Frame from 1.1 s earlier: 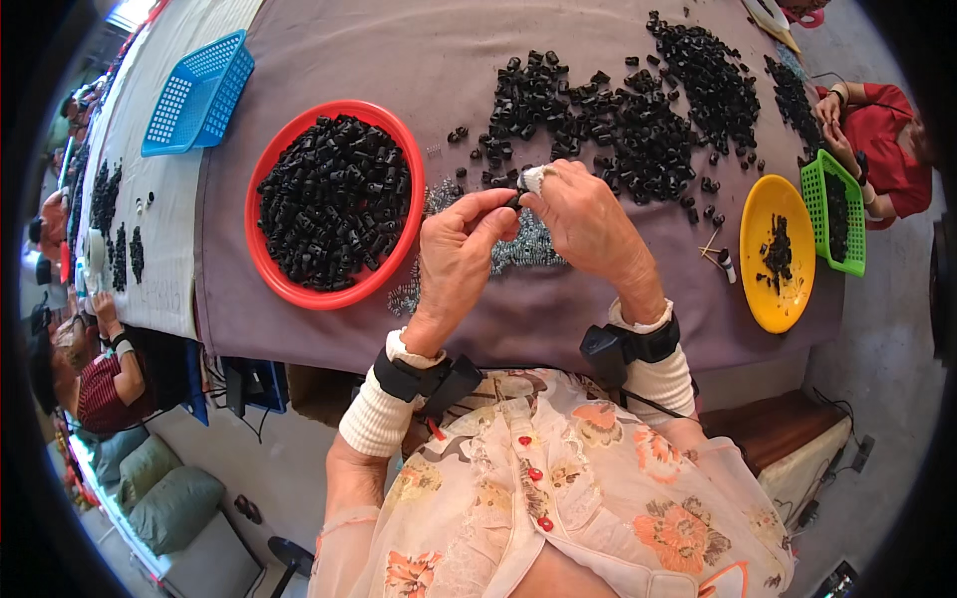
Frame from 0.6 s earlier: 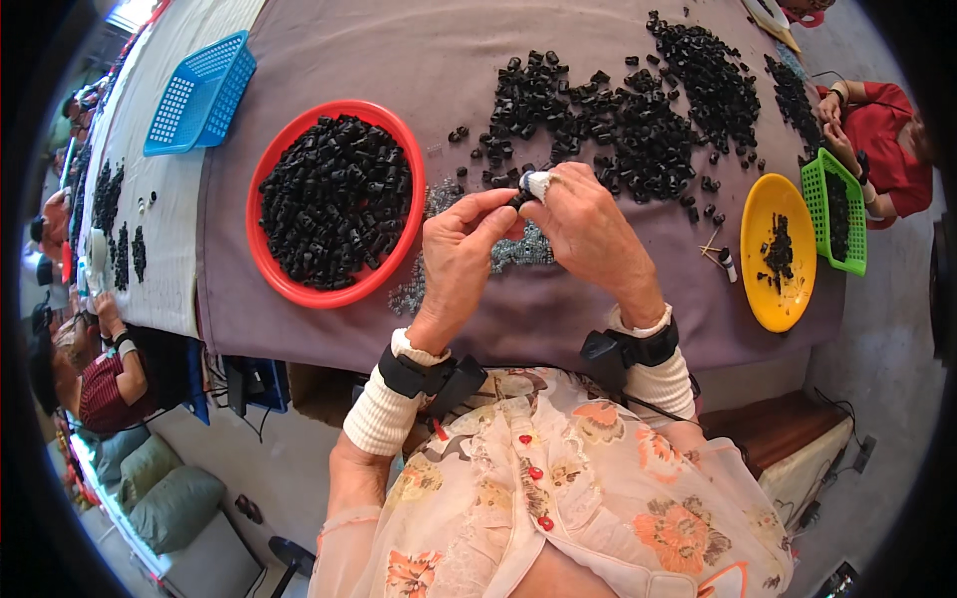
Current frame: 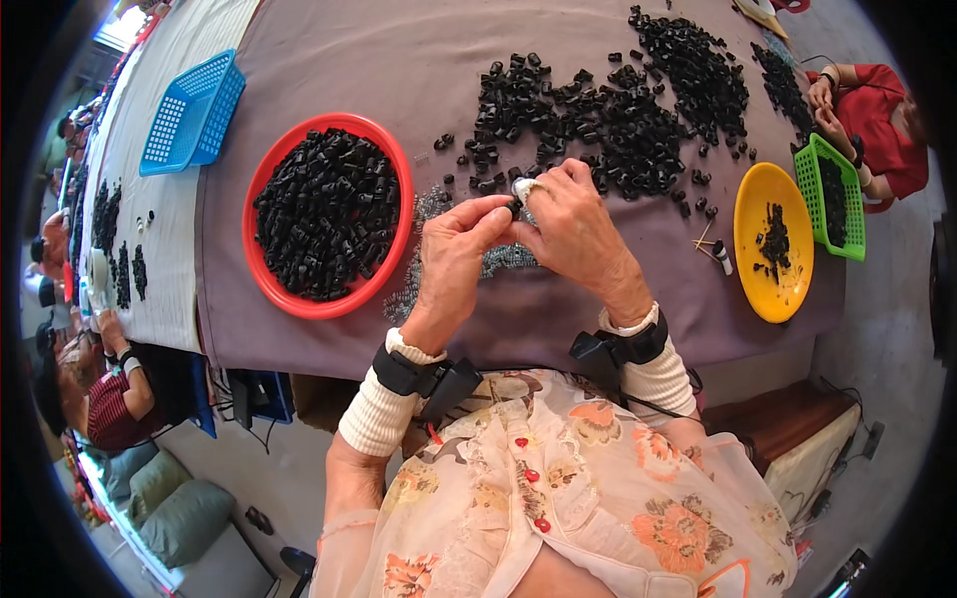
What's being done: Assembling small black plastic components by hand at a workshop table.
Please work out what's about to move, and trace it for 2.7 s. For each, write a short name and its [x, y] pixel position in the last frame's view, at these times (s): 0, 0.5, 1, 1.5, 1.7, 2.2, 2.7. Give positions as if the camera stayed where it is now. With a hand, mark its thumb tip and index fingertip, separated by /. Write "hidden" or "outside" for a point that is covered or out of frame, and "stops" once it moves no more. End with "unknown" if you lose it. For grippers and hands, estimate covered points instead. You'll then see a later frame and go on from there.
small black plastic component: [514, 206] [521, 216] [520, 224] [587, 264] [583, 267] [566, 254] [550, 241]
small black plastic piece: hidden hidden hidden [700, 206] [769, 248] [736, 350] hidden
left hand: [500, 211]/[507, 198] [506, 214]/[520, 215] [509, 216]/[525, 220] [579, 264]/[586, 263] [578, 267]/[584, 269] unknown
right hand: [510, 226]/[526, 205] [512, 233]/[528, 213] [508, 232]/[525, 219] [687, 225]/[706, 211] [760, 262]/[767, 256] [736, 356]/[733, 358] [663, 426]/[671, 406]

